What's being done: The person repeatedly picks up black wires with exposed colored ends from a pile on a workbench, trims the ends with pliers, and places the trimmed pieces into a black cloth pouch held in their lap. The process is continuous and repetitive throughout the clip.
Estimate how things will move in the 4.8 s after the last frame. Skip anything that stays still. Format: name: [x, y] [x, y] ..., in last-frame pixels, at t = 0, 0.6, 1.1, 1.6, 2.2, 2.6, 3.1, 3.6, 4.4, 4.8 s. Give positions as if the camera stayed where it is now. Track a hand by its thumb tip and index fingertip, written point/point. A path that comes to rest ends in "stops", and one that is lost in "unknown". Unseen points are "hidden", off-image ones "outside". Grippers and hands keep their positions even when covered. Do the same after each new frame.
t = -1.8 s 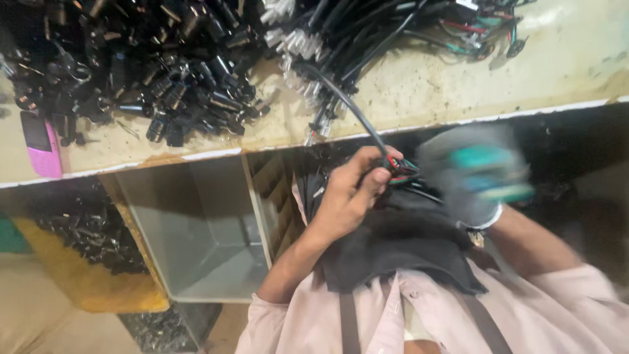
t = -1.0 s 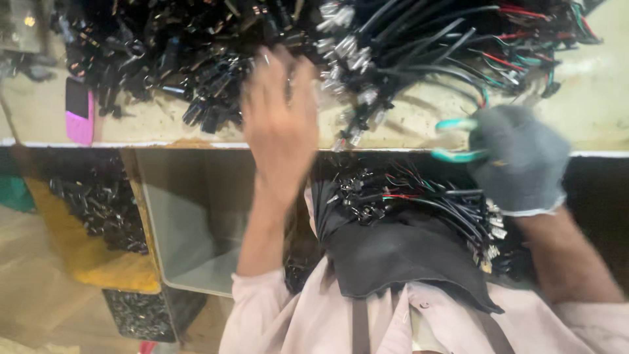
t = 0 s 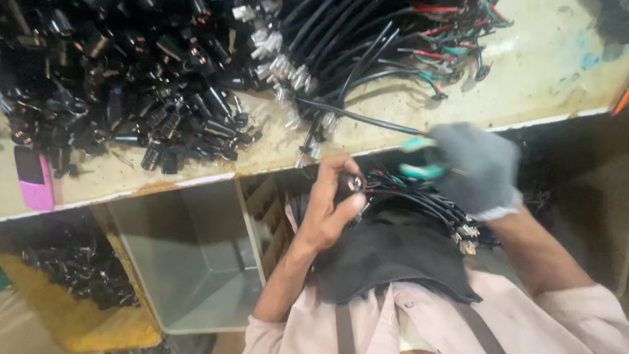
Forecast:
teal-handled pliers: [425, 158] [404, 192] [481, 124] [422, 131] [457, 107] [433, 179] [429, 84] [415, 35] [392, 232] [500, 174]
black wire with colored ends: [366, 118] [329, 139] [334, 152] hidden hidden hidden hidden hidden hidden hidden
black wire with colored ends: hidden hidden hidden [378, 82] [375, 96] [352, 113] [364, 162] hidden hidden hidden
black wire with colored ends: hidden hidden hidden hidden hidden hidden hidden hidden [305, 129] [314, 140]
black lock cylinder: [349, 185] [365, 190] [375, 205] hidden hidden hidden hidden hidden hidden hidden
left hand: [358, 189]/[353, 162] [381, 193]/[376, 171] [395, 213]/[371, 159] [235, 83]/[223, 54] [372, 185]/[378, 166] [383, 193]/[375, 166] [410, 242]/[422, 208] [296, 155]/[296, 132] [371, 184]/[382, 157] [374, 197]/[372, 173]
right hand: [423, 140]/[429, 129] [384, 192]/[383, 180] [410, 145]/[407, 148] [426, 113]/[431, 112] [409, 134]/[410, 117] [397, 178]/[401, 164] [375, 86]/[379, 73] [419, 45]/[415, 27] [393, 182]/[396, 183] [428, 167]/[425, 170]

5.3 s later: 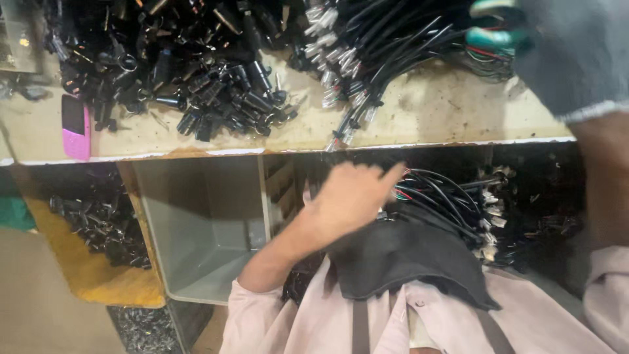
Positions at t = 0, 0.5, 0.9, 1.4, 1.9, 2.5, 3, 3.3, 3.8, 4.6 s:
teal-handled pliers: [496, 24] [436, 121] [505, 153] [582, 178] [540, 138] [506, 106] [446, 121] [418, 205] [554, 148] [450, 113]
black wire with colored ends: hidden [388, 57] [404, 69] [374, 98] hidden hidden hidden hidden hidden hidden
black wire with colored ends: hidden hidden hidden hidden hidden hidden [411, 62] [383, 110] [401, 106] hidden
black lock cylinder: hidden hidden [390, 157] [404, 189] hidden hidden hidden hidden hidden hidden
black lock cylinder: hidden hidden hidden hidden hidden [254, 35] [426, 183] [394, 169] [417, 190] hidden
left hand: [384, 192]/[392, 161] outside [399, 159]/[401, 137] [413, 189]/[415, 167] [384, 198]/[397, 166] [273, 29]/[251, 7] [428, 187]/[440, 158] [414, 170]/[419, 155] [431, 198]/[433, 172] [323, 88]/[305, 65]
right hand: [528, 32]/[527, 28] [443, 121]/[453, 102] [445, 161]/[454, 150] [484, 174]/[481, 178] [535, 19]/[530, 2] [500, 107]/[520, 87] [456, 120]/[467, 103] [421, 194]/[422, 174] [493, 174]/[492, 162] [463, 116]/[459, 97]

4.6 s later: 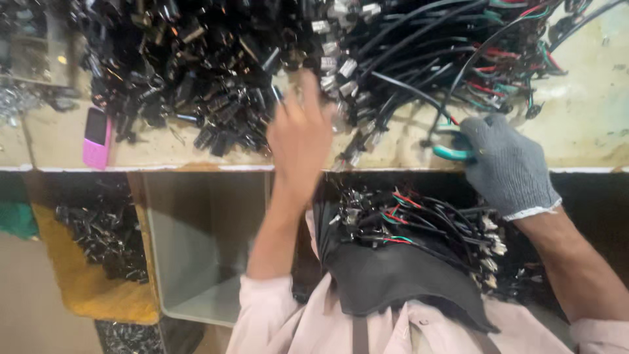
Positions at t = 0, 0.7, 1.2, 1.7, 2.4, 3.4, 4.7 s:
teal-handled pliers: [454, 148] [448, 218] [564, 205] [439, 93] [443, 177] [443, 183] [448, 168]
black wire with colored ends: [411, 90] [398, 128] [382, 131] hidden hidden hidden hidden
black wire with colored ends: hidden hidden hidden hidden [380, 113] [373, 143] hidden
black lock cylinder: hidden [398, 197] [393, 211] hidden hidden hidden hidden
left hand: [336, 118]/[321, 96] [406, 205]/[418, 184] [408, 221]/[410, 196] [384, 238]/[420, 207] [287, 98]/[278, 87] [406, 205]/[408, 182] [277, 79]/[261, 63]
right hand: [466, 151]/[463, 134] [434, 184]/[433, 179] [502, 203]/[500, 206] [432, 92]/[441, 67] [455, 169]/[456, 152] [420, 203]/[420, 187] [456, 161]/[463, 152]

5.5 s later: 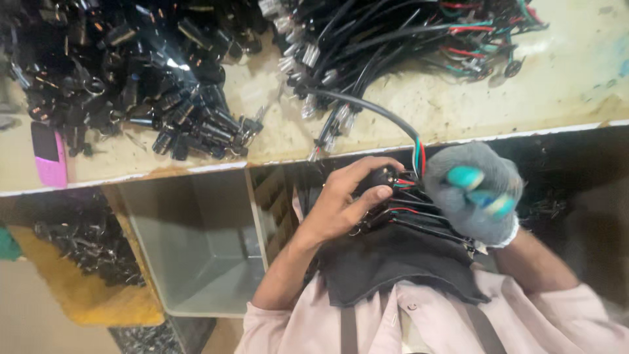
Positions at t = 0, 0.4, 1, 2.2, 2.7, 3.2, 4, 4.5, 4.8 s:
teal-handled pliers: [478, 191] [497, 170] [442, 47] [556, 165] [394, 34] [441, 123] [467, 115] [400, 255] [576, 208]
black wire with colored ends: [371, 106] [349, 117] hidden hidden hidden hidden hidden hidden hidden
black wire with colored ends: hidden hidden hidden hidden hidden [400, 90] [416, 75] [374, 122] [374, 129]
black lock cylinder: hidden hidden hidden hidden hidden hidden [265, 115] [373, 194] [381, 203]
left hand: [394, 194]/[394, 166] [399, 191]/[400, 166] [374, 204]/[391, 172] [394, 194]/[393, 168] [384, 232]/[410, 195] [292, 92]/[280, 70] [285, 123]/[268, 92] [388, 198]/[395, 180] [389, 206]/[393, 187]
right hand: [418, 183]/[427, 173] [427, 174]/[428, 172] [458, 45]/[463, 30] [439, 177]/[438, 163] [374, 47]/[377, 30] [453, 121]/[456, 103] [462, 119]/[483, 90] [399, 220]/[394, 213] [448, 195]/[447, 182]

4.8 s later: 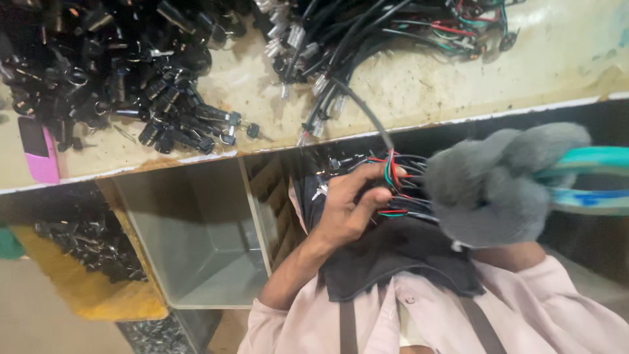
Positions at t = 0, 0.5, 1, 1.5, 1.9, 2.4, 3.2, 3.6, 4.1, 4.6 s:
teal-handled pliers: [575, 180] [364, 37] [434, 93] [426, 103] [424, 138] [405, 139] [427, 131] [398, 193] [515, 88] [401, 114]
black wire with colored ends: [366, 110] [378, 153] hidden hidden hidden hidden hidden hidden hidden hidden
black wire with colored ends: hidden hidden hidden [392, 60] [365, 96] [336, 130] hidden hidden hidden hidden
black wire with colored ends: hidden hidden hidden hidden hidden hidden [385, 58] [379, 81] [375, 89] hidden
black lock cylinder: hidden hidden hidden [335, 146] [374, 175] [413, 219] hidden hidden hidden hidden
black lock cylinder: hidden hidden hidden hidden hidden hidden [363, 155] [379, 150] [380, 162] hidden
left hand: [384, 189]/[388, 170] [416, 233]/[433, 183] [227, 130]/[230, 106] [352, 159]/[340, 133] [388, 181]/[386, 155] [408, 221]/[408, 182] [376, 158]/[380, 140] [399, 154]/[402, 136] [391, 167]/[390, 141] [361, 207]/[372, 175]
right hand: [442, 174]/[441, 160] [356, 48]/[367, 28] [437, 83]/[444, 76] [436, 97]/[438, 74] [401, 170]/[398, 155] [392, 142]/[391, 140] [428, 120]/[430, 105] [413, 159]/[412, 149] [451, 111]/[448, 102] [406, 115]/[408, 101]

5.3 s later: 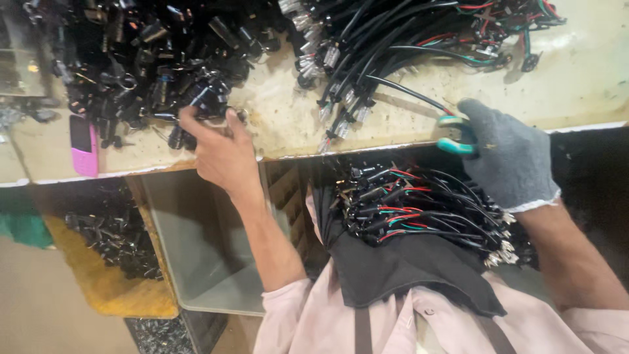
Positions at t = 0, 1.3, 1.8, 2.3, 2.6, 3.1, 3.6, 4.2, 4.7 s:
teal-handled pliers: [456, 136] [413, 237] [453, 211] [458, 169] [572, 170] [405, 41] [451, 140] [422, 229] [432, 204]
black wire with colored ends: [408, 92] [385, 114] [386, 117] [390, 114] [385, 124] [452, 181] hidden hidden hidden
black wire with colored ends: hidden hidden hidden hidden hidden hidden [418, 76] [395, 106] [390, 112]
black lock cylinder: hidden [387, 189] [395, 190] [405, 187] [396, 200] hidden hidden hidden hidden
left hand: [231, 115]/[193, 111] [400, 194]/[402, 173] [406, 190]/[411, 183] [410, 190]/[406, 173] [402, 202]/[405, 184] [423, 243]/[445, 204] [295, 105]/[302, 86] [405, 187]/[414, 171] [410, 182]/[415, 171]
right hand: [461, 141]/[468, 114] [410, 199]/[404, 195] [415, 188]/[420, 188] [420, 183]/[426, 177] [441, 172]/[445, 164] [390, 65]/[400, 47] [465, 128]/[471, 118] [426, 207]/[419, 197] [419, 193]/[421, 180]

